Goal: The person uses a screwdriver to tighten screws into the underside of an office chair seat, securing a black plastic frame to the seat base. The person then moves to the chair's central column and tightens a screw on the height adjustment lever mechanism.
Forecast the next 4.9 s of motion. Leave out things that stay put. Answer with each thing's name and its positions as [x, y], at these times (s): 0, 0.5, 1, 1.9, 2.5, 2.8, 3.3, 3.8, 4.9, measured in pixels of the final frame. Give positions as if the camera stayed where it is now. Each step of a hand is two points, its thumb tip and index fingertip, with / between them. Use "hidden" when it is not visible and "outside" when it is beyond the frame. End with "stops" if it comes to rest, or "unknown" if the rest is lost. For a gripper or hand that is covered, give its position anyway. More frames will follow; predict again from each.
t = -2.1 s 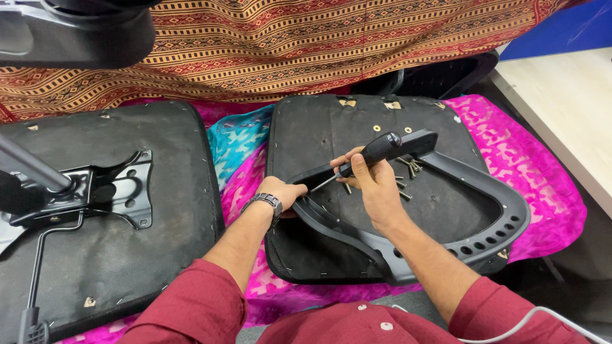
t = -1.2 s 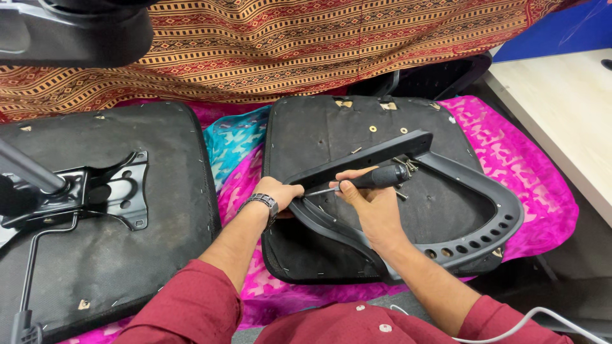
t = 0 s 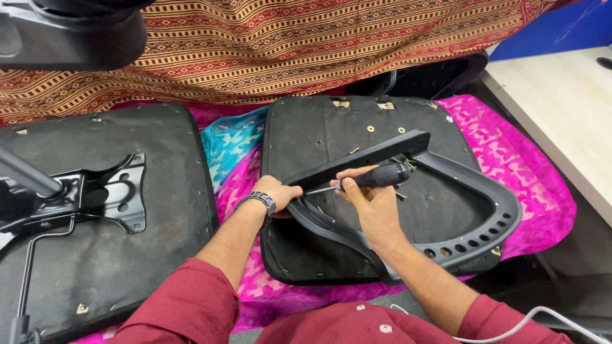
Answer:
black-handled screwdriver: [363, 180] [367, 176] [368, 174] [349, 160] [329, 148] [331, 146] [334, 145] [342, 149] [343, 147]
right hand: [346, 180]/[345, 175] [354, 175]/[350, 173] [356, 176]/[357, 172] [328, 173]/[337, 156] [313, 159]/[309, 149] [312, 158]/[316, 154] [322, 155]/[324, 146] [330, 158]/[326, 145] [328, 152]/[330, 148]

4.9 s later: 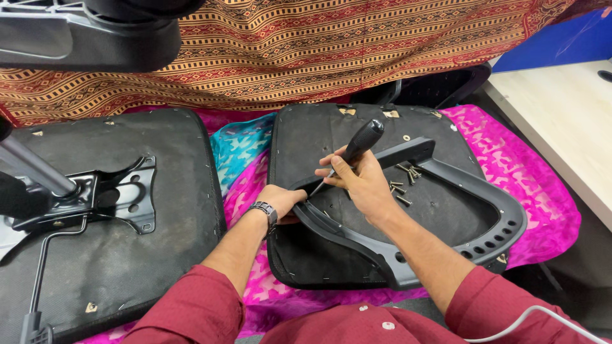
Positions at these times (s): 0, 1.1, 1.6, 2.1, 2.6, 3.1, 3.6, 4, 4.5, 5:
black-handled screwdriver: [351, 154] [356, 159] [360, 161] [360, 162] [365, 179] [370, 173] stops
right hand: [336, 158]/[337, 154] [344, 162]/[343, 158] [347, 163]/[347, 159] [343, 168]/[344, 163] [345, 180]/[343, 177] [354, 169]/[352, 172] stops

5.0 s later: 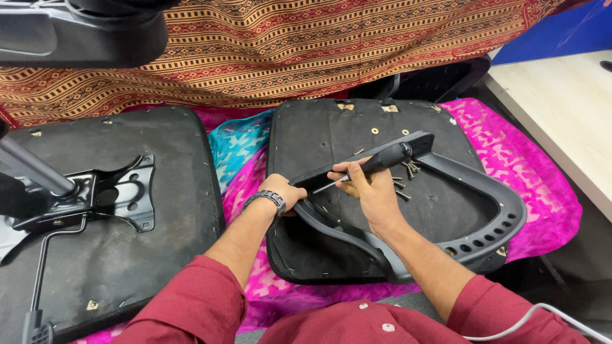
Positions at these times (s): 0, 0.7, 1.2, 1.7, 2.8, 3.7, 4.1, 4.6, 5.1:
black-handled screwdriver: [369, 165] [364, 165] [362, 164] [351, 160] [346, 153] [341, 154] [340, 157] [343, 159] [332, 156]
right hand: [353, 163]/[349, 165] [349, 164]/[350, 163] [350, 171]/[350, 157] [340, 167]/[334, 160] [336, 160]/[333, 149] [321, 169]/[323, 164] [318, 172]/[320, 168] [319, 171]/[323, 164] [314, 171]/[313, 156]

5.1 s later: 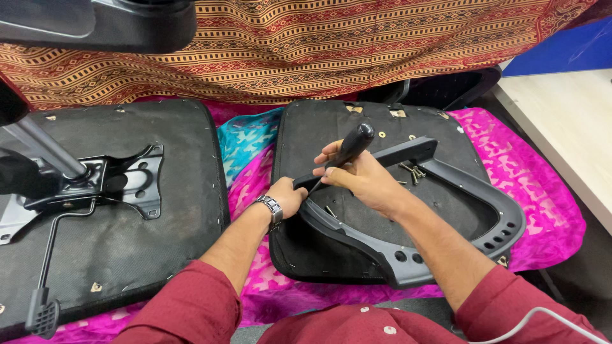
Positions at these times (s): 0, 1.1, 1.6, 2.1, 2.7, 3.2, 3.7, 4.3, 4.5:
black-handled screwdriver: [343, 156] [345, 155] [340, 153] [339, 155] [325, 155] [326, 154] [324, 156] [319, 149] [323, 149]
right hand: [325, 169]/[324, 154] [322, 175]/[330, 168] [318, 171]/[319, 161] [317, 177]/[321, 166] [315, 175]/[306, 164] [309, 175]/[305, 169] [309, 178]/[305, 172] [311, 172]/[312, 159] [311, 171]/[309, 153]

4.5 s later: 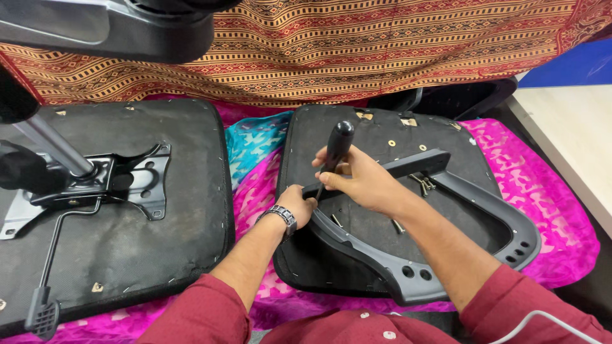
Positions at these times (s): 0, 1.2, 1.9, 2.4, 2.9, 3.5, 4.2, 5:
right hand: [321, 177]/[319, 158] [314, 182]/[312, 173] [312, 183]/[321, 171] stops

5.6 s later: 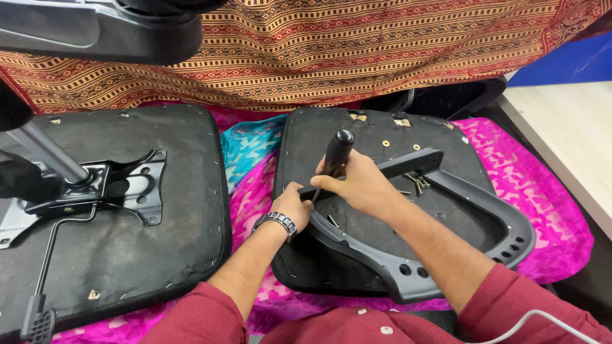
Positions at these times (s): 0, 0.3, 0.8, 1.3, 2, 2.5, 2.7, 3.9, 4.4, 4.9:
left hand: [309, 204]/[301, 189] [316, 195]/[316, 181] [296, 191]/[301, 186] [316, 198]/[313, 182] [316, 192]/[319, 190] [318, 193]/[317, 189] [318, 190]/[320, 188] [319, 193]/[318, 186] [321, 198]/[322, 191] [319, 194]/[318, 182]
right hand: [315, 183]/[323, 173] [323, 184]/[323, 172] [329, 167]/[331, 158] [321, 178]/[326, 168] [322, 178]/[320, 159] [321, 182]/[329, 168] [320, 179]/[319, 156] [324, 178]/[337, 169] [317, 186]/[315, 174] [322, 177]/[333, 165]

